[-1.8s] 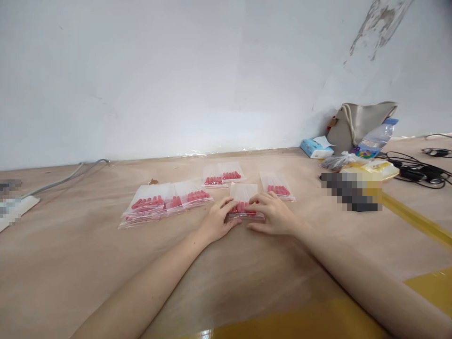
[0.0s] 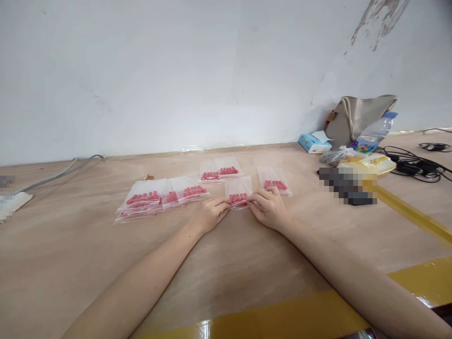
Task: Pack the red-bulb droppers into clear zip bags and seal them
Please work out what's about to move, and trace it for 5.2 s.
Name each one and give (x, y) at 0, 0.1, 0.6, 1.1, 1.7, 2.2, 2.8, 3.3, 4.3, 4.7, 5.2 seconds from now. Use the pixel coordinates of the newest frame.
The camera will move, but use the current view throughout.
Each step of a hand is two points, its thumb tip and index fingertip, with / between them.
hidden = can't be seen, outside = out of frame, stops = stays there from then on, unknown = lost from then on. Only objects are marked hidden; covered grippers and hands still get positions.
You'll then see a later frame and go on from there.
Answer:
clear zip bag of red droppers: (238, 193) (238, 193) (238, 194) (238, 194) (239, 195) (239, 194) (240, 194) (244, 192) (242, 171) stops
clear zip bag of red droppers: (273, 182) (273, 182) (273, 182) (273, 182) (273, 182) (273, 182) (273, 182) (273, 182) (278, 193) (232, 201) (231, 195)
left hand: (231, 207)/(232, 209) (230, 207)/(232, 209) (229, 206)/(232, 207) (227, 206)/(227, 209) (229, 206)/(227, 210) (231, 207)/(231, 209) (230, 208)/(232, 210) (233, 213)/(238, 202) (232, 212)/(237, 207) (232, 210)/(232, 199) (224, 211)/(228, 209)
right hand: (251, 202)/(249, 204) (248, 204)/(248, 205) (245, 207)/(248, 203) (257, 203)/(256, 207) (242, 205)/(241, 206) (239, 205)/(241, 210) (260, 201)/(264, 205) (256, 201)/(247, 195) (278, 213)/(277, 194) (235, 217)/(229, 200) (247, 208)/(245, 206)

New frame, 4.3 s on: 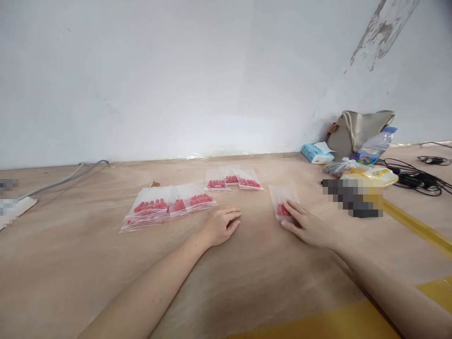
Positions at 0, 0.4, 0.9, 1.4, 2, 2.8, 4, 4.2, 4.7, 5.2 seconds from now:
clear zip bag of red droppers: (285, 202) (239, 210) (238, 204) (239, 203) (239, 202) (238, 203) stops
left hand: (239, 220)/(244, 215) (239, 219)/(239, 207) (231, 220)/(235, 218) (228, 216)/(231, 213) (227, 215)/(227, 217) (228, 216)/(228, 218) (234, 217)/(235, 219) stops
right hand: (284, 222)/(282, 202) (242, 226)/(236, 208) (253, 217)/(252, 215) (255, 213)/(249, 211) (256, 210)/(257, 213) (253, 212)/(254, 214) (240, 215)/(240, 221) (243, 216)/(243, 220) stops

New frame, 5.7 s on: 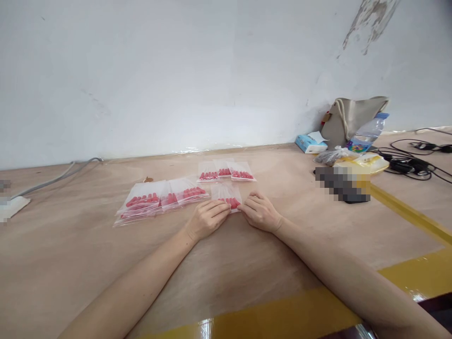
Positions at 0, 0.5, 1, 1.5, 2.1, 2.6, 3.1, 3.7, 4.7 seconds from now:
clear zip bag of red droppers: (227, 198) (236, 195) (265, 171) (259, 172) stops
clear zip bag of red droppers: (191, 189) (190, 188) (208, 199) (229, 203) (227, 200) (224, 196) (226, 195) (226, 197) (221, 199)
left hand: (228, 212)/(233, 212) (212, 200)/(211, 190) (214, 207)/(220, 203) (226, 223)/(227, 205) (219, 217)/(226, 209) (218, 212)/(227, 206) (220, 208)/(228, 202) (216, 210)/(217, 212) (225, 212)/(226, 213)
right hand: (243, 206)/(241, 211) (248, 201)/(237, 196) (264, 174)/(260, 168) (256, 201)/(254, 188) (244, 220)/(237, 212) (245, 212)/(240, 211) (246, 209)/(238, 204) (246, 205)/(242, 208) (237, 209)/(233, 212)

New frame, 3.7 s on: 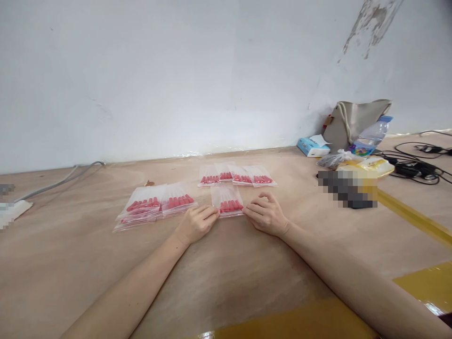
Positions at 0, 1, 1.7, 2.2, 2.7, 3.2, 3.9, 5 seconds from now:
clear zip bag of red droppers: (228, 202) (223, 203) (224, 205) (239, 197) (240, 171) (226, 173) stops
clear zip bag of red droppers: (178, 198) (178, 198) (178, 198) (179, 200) (188, 200) (218, 212) (223, 209) (228, 207)
left hand: (218, 214)/(219, 217) (227, 217)/(228, 218) (217, 218)/(210, 220) (198, 210)/(194, 208) (204, 215)/(201, 204) (219, 235)/(218, 210) (216, 230)/(218, 218) (210, 229)/(216, 222)
right hand: (248, 210)/(244, 213) (239, 214)/(235, 217) (241, 212)/(241, 216) (257, 204)/(256, 205) (249, 170)/(258, 174) (228, 177)/(230, 175) (236, 228)/(229, 215) (250, 227)/(242, 217)

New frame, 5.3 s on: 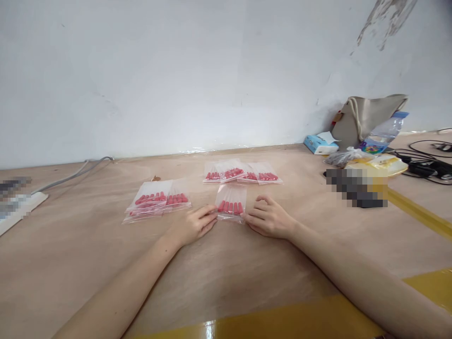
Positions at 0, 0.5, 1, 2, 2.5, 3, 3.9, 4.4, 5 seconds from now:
clear zip bag of red droppers: (231, 203) (231, 200) (231, 199) (229, 201) (221, 206) (196, 170) (204, 174) stops
clear zip bag of red droppers: (178, 196) (178, 196) (178, 196) (178, 196) (178, 196) (178, 196) (184, 203) (225, 204) (224, 202)
left hand: (214, 221)/(219, 216) (219, 220)/(221, 217) (216, 214)/(219, 214) (216, 216)/(218, 218) (221, 219)/(226, 211) (196, 176)/(195, 173) (182, 219)/(190, 214) (229, 222)/(232, 207) (213, 219)/(221, 213)
right hand: (249, 221)/(243, 219) (248, 208)/(246, 213) (248, 209)/(247, 211) (246, 210)/(247, 215) (239, 216)/(240, 217) (244, 214)/(245, 217) (246, 214)/(246, 217) (242, 225)/(237, 215) (242, 219)/(236, 212)

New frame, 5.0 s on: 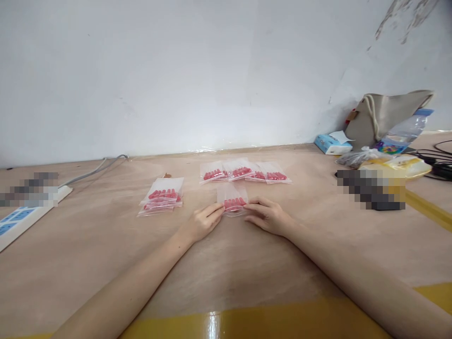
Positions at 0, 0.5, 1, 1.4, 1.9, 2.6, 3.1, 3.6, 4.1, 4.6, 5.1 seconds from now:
clear zip bag of red droppers: (232, 199) (233, 199) (233, 200) (230, 199) (230, 200) (224, 201) (208, 201) (202, 187) (197, 175) stops
clear zip bag of red droppers: (164, 190) (164, 190) (164, 190) (164, 190) (164, 190) (164, 190) (164, 190) (164, 190) (165, 189) (163, 193) (234, 199)
left hand: (221, 215)/(228, 210) (217, 215)/(223, 215) (221, 213)/(224, 215) (219, 213)/(223, 214) (219, 215)/(223, 217) (213, 206)/(209, 198) (209, 200)/(204, 195) unknown
right hand: (249, 216)/(243, 209) (252, 209)/(250, 211) (244, 211)/(245, 211) (226, 213)/(229, 215) (240, 212)/(241, 215) (235, 220)/(227, 205) (236, 231)/(225, 217) (236, 231)/(226, 220) (237, 231)/(227, 220) (239, 227)/(229, 218) (252, 213)/(247, 213)

